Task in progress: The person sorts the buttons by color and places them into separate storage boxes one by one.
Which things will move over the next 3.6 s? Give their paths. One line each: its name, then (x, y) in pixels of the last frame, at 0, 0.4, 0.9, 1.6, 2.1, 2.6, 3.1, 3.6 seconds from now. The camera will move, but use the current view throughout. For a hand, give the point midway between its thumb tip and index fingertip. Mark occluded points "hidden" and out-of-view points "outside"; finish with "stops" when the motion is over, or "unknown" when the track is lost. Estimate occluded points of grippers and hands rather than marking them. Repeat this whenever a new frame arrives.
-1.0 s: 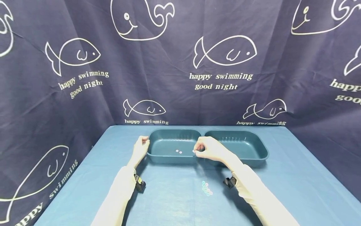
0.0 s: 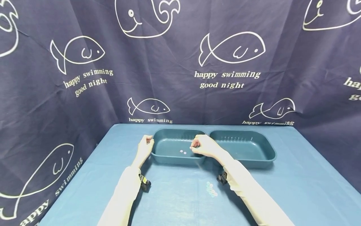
right hand: (195, 149) (194, 148) (193, 147) (193, 148) (199, 143) (213, 157) (217, 186) (220, 194)

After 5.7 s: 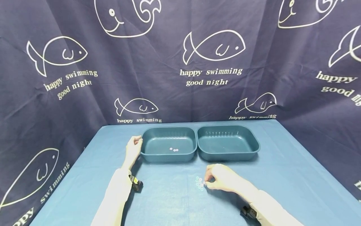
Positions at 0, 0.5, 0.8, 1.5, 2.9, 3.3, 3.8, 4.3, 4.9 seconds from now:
small pink button: (205, 183) (203, 173) (201, 167) (192, 152) (185, 144) (183, 142) (183, 141) (181, 141) (179, 141)
right hand: (209, 184) (208, 174) (206, 169) (196, 154) (188, 145) (186, 143) (186, 143) (184, 142) (183, 142)

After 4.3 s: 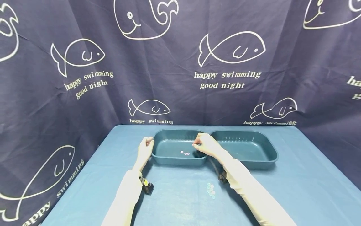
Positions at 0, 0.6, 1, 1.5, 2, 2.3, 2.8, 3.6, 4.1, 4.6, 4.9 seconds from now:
small pink button: (193, 145) (191, 145) (191, 152) stops
right hand: (196, 146) (195, 146) (195, 146) (196, 146) (198, 146) (201, 149) (206, 160) (212, 171) (214, 176) (216, 183) (217, 186)

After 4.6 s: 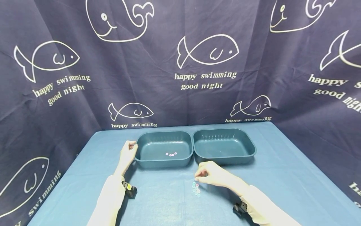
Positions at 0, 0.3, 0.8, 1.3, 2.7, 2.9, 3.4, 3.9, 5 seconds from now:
small pink button: (197, 185) (197, 185) (198, 185) hidden (197, 178) (196, 174) (189, 168) (183, 161) (177, 152)

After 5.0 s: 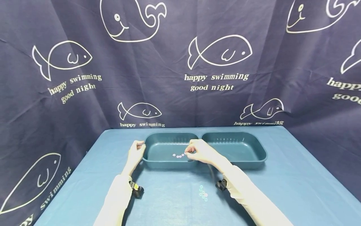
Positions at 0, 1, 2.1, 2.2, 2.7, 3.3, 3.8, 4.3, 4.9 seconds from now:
right hand: (189, 155) (187, 154) (187, 154) (187, 154) (187, 153) (191, 155) (193, 158) (195, 164) (198, 170)

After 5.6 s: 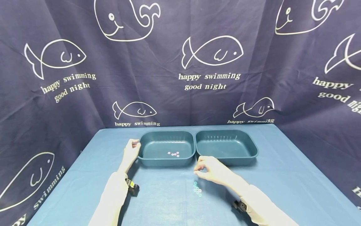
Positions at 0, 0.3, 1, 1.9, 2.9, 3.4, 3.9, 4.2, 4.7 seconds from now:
small pink button: (200, 191) (200, 191) (200, 191) (200, 190) (200, 190) (199, 188) (198, 184) (197, 181) (195, 174)
right hand: (198, 174) (199, 178) (200, 183) (204, 191) stops

